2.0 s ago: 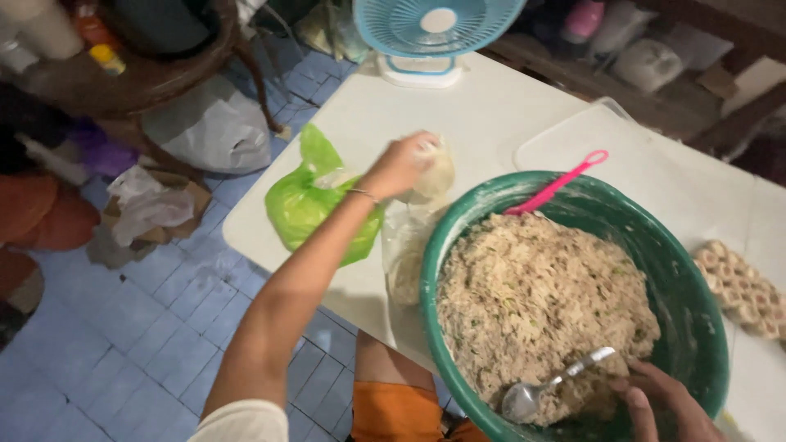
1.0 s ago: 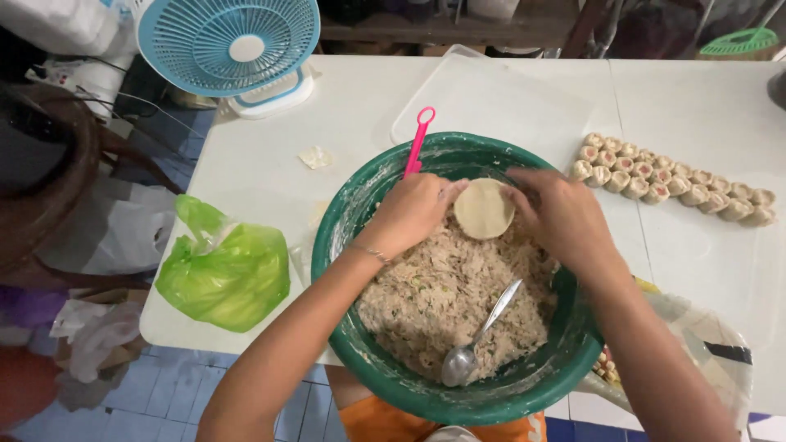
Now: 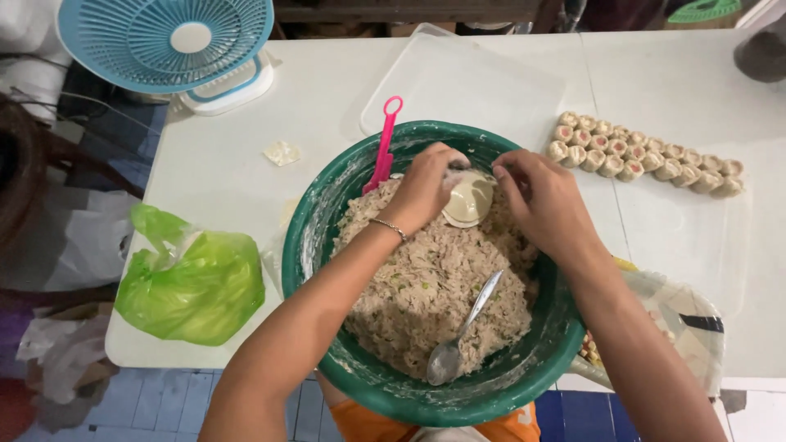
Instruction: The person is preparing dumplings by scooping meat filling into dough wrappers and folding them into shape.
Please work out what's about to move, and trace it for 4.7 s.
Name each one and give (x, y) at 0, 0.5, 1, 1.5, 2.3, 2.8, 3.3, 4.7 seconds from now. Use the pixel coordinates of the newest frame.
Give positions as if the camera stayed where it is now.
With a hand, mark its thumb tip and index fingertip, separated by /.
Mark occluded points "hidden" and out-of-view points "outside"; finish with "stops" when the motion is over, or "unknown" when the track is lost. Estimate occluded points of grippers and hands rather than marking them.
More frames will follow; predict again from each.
single dough wrapper / dumpling: hidden hidden (469, 192) (477, 205) (350, 220) (344, 212) (323, 212) (328, 213)
metal spoon: (459, 335) (459, 335) (459, 335) (459, 335) (457, 338) (442, 344) (467, 363) (449, 345)
left hand: (458, 181)/(464, 169) (457, 178)/(454, 182) (468, 166)/(472, 162) (475, 162)/(493, 169) (317, 196)/(349, 192) (320, 207)/(329, 187) (306, 207)/(336, 210) (309, 208)/(338, 189)
right hand: (491, 171)/(492, 164) (494, 174)/(491, 168) (491, 175)/(485, 158) (501, 185)/(497, 163) (469, 323)/(450, 309) (504, 357)/(448, 338) (506, 371)/(478, 368) (499, 346)/(468, 346)

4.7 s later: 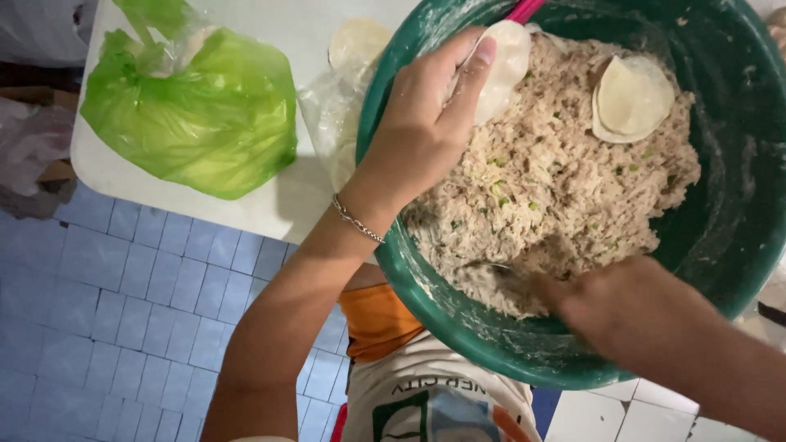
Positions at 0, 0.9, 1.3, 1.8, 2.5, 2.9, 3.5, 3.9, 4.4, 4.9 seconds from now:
single dough wrapper / dumpling: (499, 69) (575, 191) (599, 289) (569, 239) (663, 298) (647, 373) (564, 280) (561, 296) (558, 256) (587, 222)
metal spoon: (519, 277) (671, 245) (637, 300) (629, 283) outside outside (670, 336) (659, 332) (692, 314) (726, 292)
left hand: (496, 50)/(514, 26) (560, 184)/(541, 152) (587, 261)/(612, 265) (543, 230)/(578, 208) (728, 430)/(660, 243) outside/(767, 374) (541, 253)/(615, 263) (629, 324)/(607, 295) (592, 311)/(592, 238) (588, 246)/(651, 210)
right hand: (598, 303)/(555, 291) (729, 275)/(678, 308) (665, 312)/(659, 321) (657, 323)/(660, 308) (667, 284)/(718, 314) (644, 366)/(633, 304) (685, 365)/(683, 355) (660, 361)/(666, 335) (689, 345)/(713, 328) (715, 314)/(747, 316)

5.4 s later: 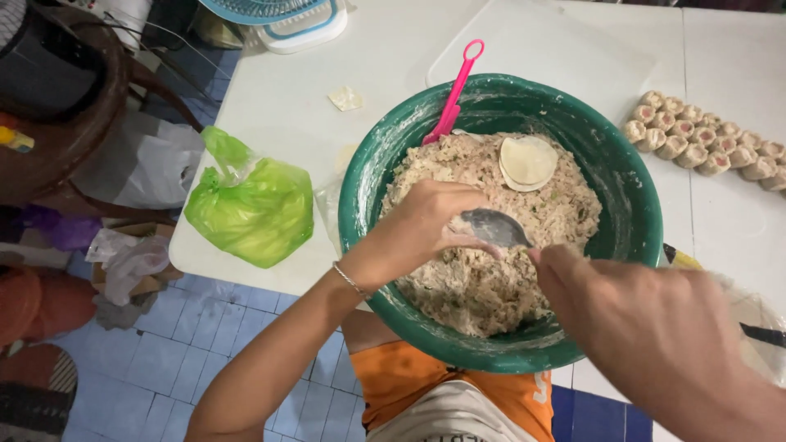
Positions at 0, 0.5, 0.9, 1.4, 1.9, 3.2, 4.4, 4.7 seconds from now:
single dough wrapper / dumpling: (464, 227) (467, 241) (413, 213) (382, 240) (461, 239) (463, 230) (461, 222) (453, 242)
metal spoon: (516, 238) (506, 254) (515, 231) (541, 234) (547, 247) (534, 246) (527, 238) (502, 251)
left hand: (493, 259)/(493, 216) (476, 227)/(489, 218) (423, 235)/(429, 211) (425, 262)/(402, 260) (473, 260)/(472, 210) (483, 257)/(486, 212) (483, 245)/(478, 211) (478, 244)/(478, 235)
right hand: (547, 270)/(570, 275) (535, 274)/(534, 290) (536, 249)/(535, 259) (587, 298)/(584, 267) (584, 269)/(590, 270) (568, 279)/(590, 284) (559, 264)/(585, 278) (529, 285)/(554, 280)

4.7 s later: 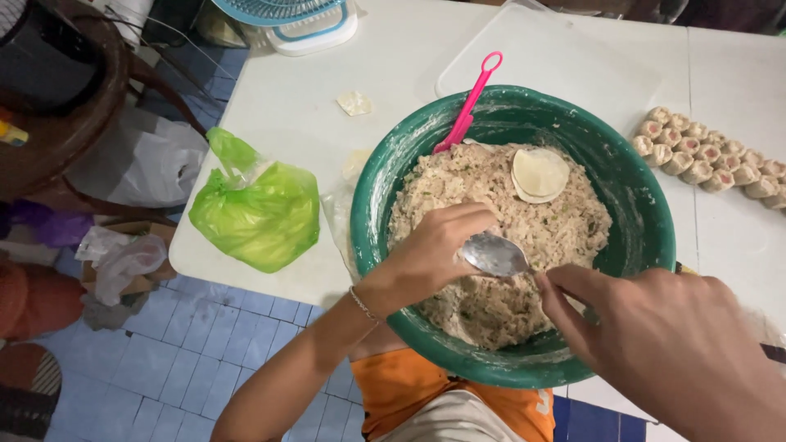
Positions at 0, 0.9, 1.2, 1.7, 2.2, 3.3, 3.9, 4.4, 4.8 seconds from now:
single dough wrapper / dumpling: (469, 255) (479, 262) (474, 269) (476, 257) (449, 263) (485, 305) (465, 311) (464, 311) (469, 317)
metal spoon: (518, 266) (538, 271) (522, 280) (532, 267) (533, 254) stops
left hand: (495, 259)/(495, 249) (511, 294)/(509, 250) (507, 283)/(510, 263) (511, 283)/(499, 257) (487, 314)/(485, 274) (471, 283)/(519, 234) (512, 337)/(492, 320) (506, 347)/(487, 332) (509, 346)/(491, 332)
right hand: (549, 302)/(572, 297) (568, 296)/(601, 322) (548, 316)/(573, 308) (561, 302)/(580, 293) (557, 251)/(568, 211) (476, 326)/(470, 294) (712, 314)/(737, 274) (707, 326)/(702, 315) (684, 325)/(691, 316)

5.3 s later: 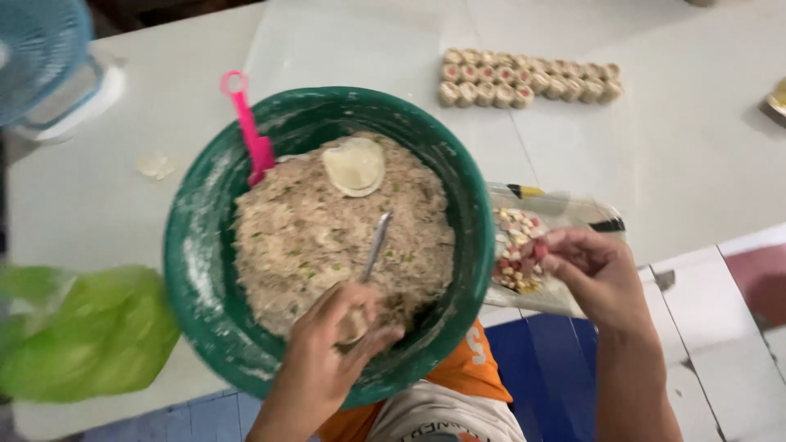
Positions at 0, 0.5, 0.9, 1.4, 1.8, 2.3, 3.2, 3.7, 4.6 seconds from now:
single dough wrapper / dumpling: (351, 324) (335, 332) (337, 329) (335, 326) (315, 348) (306, 340) (305, 349) (460, 221) (541, 97)
small red topping piece: (539, 250) (426, 279) (406, 288) (408, 288) (410, 287) (396, 278) hidden hidden hidden
left hand: (393, 323)/(371, 324) (369, 342)/(349, 337) (377, 334)/(333, 346) (349, 322)/(325, 341) (290, 394)/(373, 308) (347, 371)/(356, 325) (159, 360)/(300, 251) (188, 365)/(285, 286) (271, 352)/(280, 334)
right hand: (537, 262)/(533, 250) (366, 353)/(360, 336) (324, 365)/(325, 346) (353, 395)/(337, 330) (362, 413)/(349, 347) (429, 346)/(418, 285) (335, 356)/(301, 325) (465, 241)/(451, 198) (539, 111)/(541, 88)

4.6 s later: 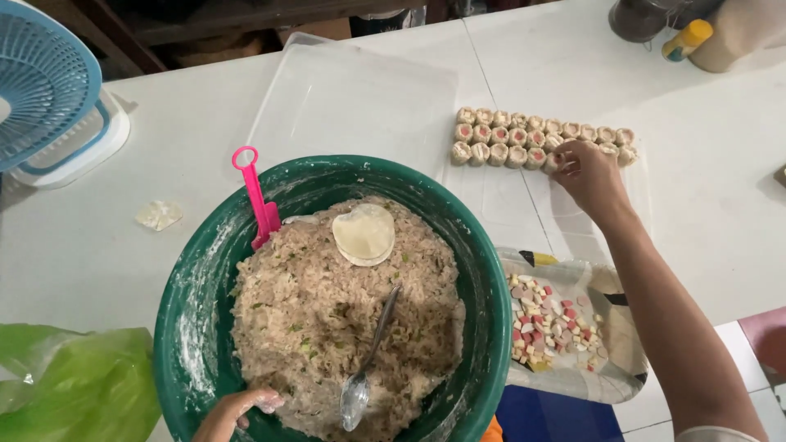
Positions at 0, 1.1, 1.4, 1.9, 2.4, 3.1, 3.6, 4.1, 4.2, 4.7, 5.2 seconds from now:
left hand: (264, 413)/(274, 390) (263, 407)/(275, 387) (263, 413)/(272, 383) (257, 423)/(272, 381) (231, 415)/(275, 389) (234, 414)/(279, 392) (364, 312)/(359, 284) (372, 256)/(369, 242) stops
right hand: (553, 176)/(556, 153) (550, 171)/(556, 159) (550, 173)/(555, 153) (551, 173)/(549, 153) (556, 172)/(544, 153) (550, 173)/(560, 144) (588, 167)/(590, 144) (541, 168)/(559, 157) (554, 170)/(564, 153) (548, 171)/(560, 151) (554, 169)/(551, 157)

